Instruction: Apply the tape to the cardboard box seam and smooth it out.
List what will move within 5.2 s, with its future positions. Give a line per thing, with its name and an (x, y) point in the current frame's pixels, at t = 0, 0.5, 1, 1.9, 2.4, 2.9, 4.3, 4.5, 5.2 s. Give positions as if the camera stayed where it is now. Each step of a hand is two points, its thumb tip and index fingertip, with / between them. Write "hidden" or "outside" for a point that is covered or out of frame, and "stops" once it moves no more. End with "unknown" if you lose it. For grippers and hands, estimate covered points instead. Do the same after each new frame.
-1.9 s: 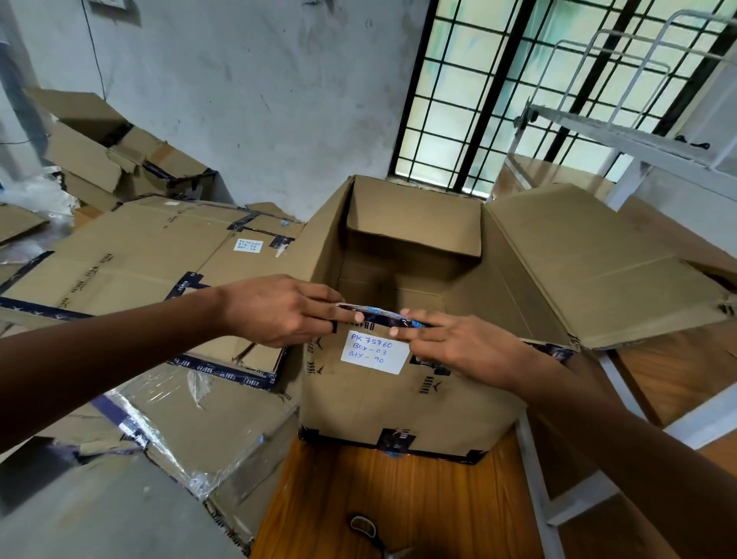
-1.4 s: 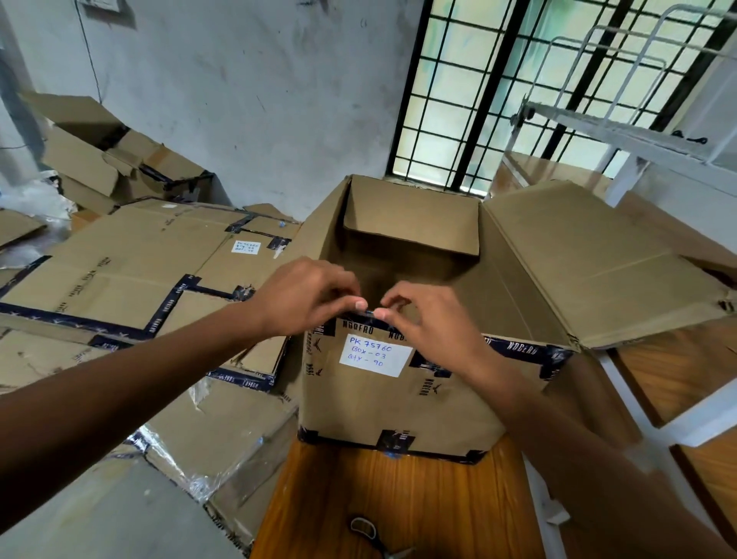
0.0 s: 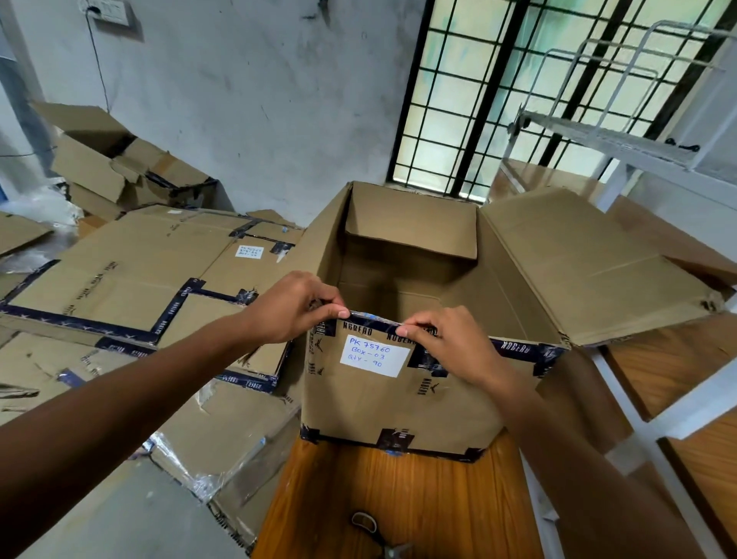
left hand: (346, 313)/(347, 318) (344, 310)/(347, 311) (364, 311)/(371, 297) (375, 296)/(360, 306) (359, 312)/(364, 315) (357, 311)/(373, 314) (352, 307)/(367, 305) (345, 315)/(354, 311) (338, 307)/(351, 309)
right hand: (400, 327)/(399, 330) (395, 323)/(396, 325) (384, 316)/(378, 310) (387, 304)/(384, 309) (381, 314)/(381, 322) (388, 320)/(382, 318) (398, 318)/(394, 319) (391, 329)/(391, 324) (400, 320)/(407, 322)

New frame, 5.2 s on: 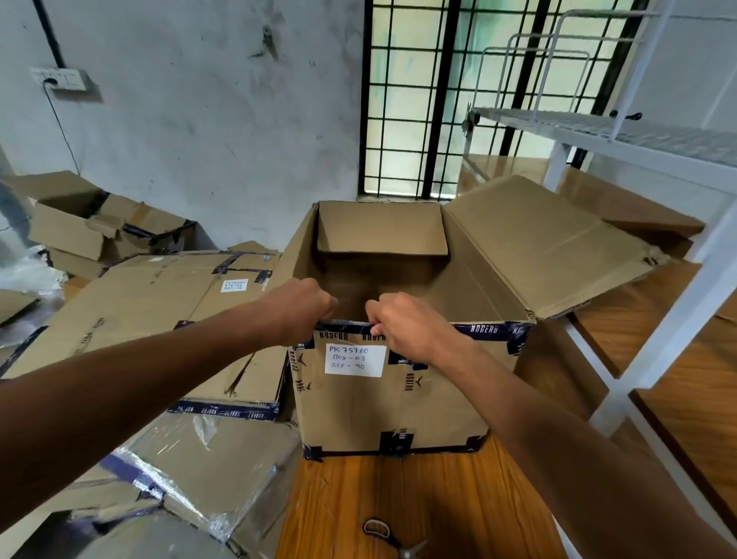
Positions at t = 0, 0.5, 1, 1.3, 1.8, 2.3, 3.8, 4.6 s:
left hand: (312, 322)/(323, 321) (302, 326)/(302, 323) (309, 327)/(304, 320) (332, 326)/(342, 320) (342, 317)/(345, 311) (324, 324)/(341, 312) (332, 329)/(338, 313) (309, 326)/(308, 325)
right hand: (371, 324)/(377, 324) (374, 331)/(381, 332) (372, 328)/(388, 337) (363, 328)/(367, 320) (362, 322)/(362, 316) (358, 321)/(352, 318) (356, 334)/(360, 322) (373, 328)/(373, 326)

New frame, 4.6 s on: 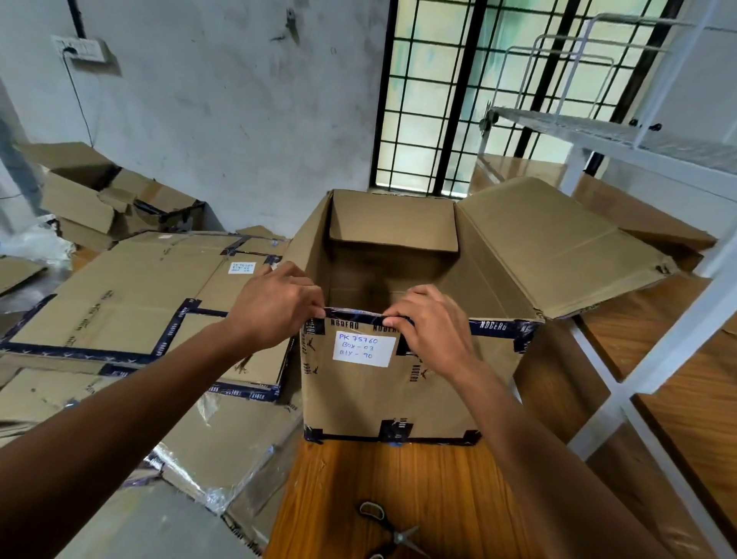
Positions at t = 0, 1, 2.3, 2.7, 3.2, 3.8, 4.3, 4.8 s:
left hand: (323, 309)/(322, 308) (348, 311)/(346, 308) (346, 310)/(345, 306) (319, 311)/(317, 310) (315, 312)/(312, 310) (362, 282)/(346, 293) (350, 321)/(329, 319) (331, 245)/(324, 248)
right hand: (385, 316)/(385, 313) (365, 313)/(370, 312) (363, 314)/(369, 312) (385, 317)/(387, 317) (397, 317)/(399, 316) (405, 344)/(428, 304) (415, 342)/(435, 300) (428, 364)/(445, 305)

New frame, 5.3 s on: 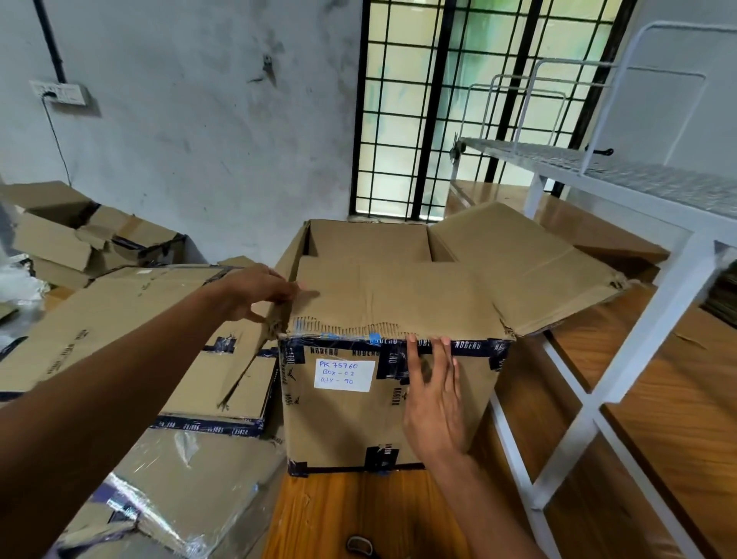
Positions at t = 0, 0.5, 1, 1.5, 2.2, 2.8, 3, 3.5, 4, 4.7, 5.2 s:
left hand: (302, 290)/(297, 296) (312, 287)/(305, 294) (311, 291)/(304, 301) (311, 291)/(304, 301) (310, 292)/(302, 307) (289, 332)/(292, 332) (284, 349)/(287, 365) (299, 326)/(298, 333) (298, 317)/(294, 327) (289, 322)/(285, 294) (298, 318)/(295, 306)
right hand: (416, 403)/(423, 334) (418, 399)/(424, 332) (415, 399)/(423, 333) (416, 400)/(424, 334) (422, 408)/(424, 336) (404, 383)/(419, 335) (427, 360)/(452, 339) (481, 325)/(503, 338) (477, 339)/(523, 329) stops

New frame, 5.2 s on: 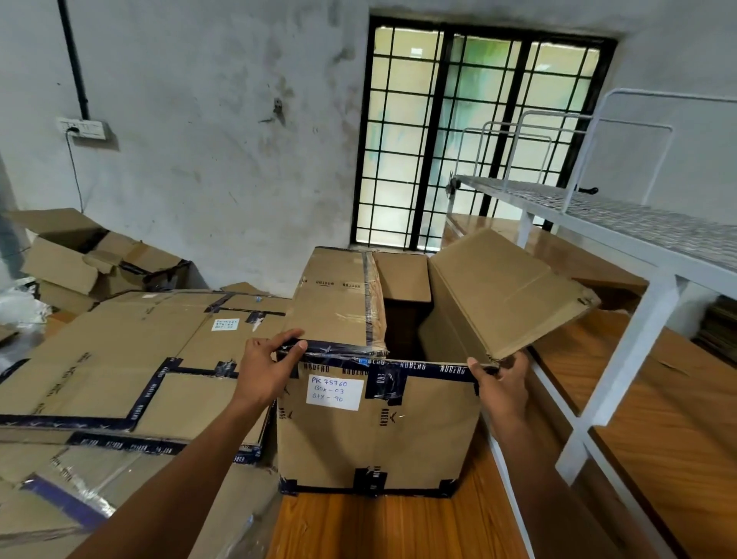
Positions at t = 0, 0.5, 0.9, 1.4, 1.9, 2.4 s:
right hand: (472, 362)/(512, 351) (472, 363)/(479, 361) (463, 367)/(479, 363) (460, 370)/(478, 366) (467, 369)/(481, 365) (471, 378)/(481, 368)

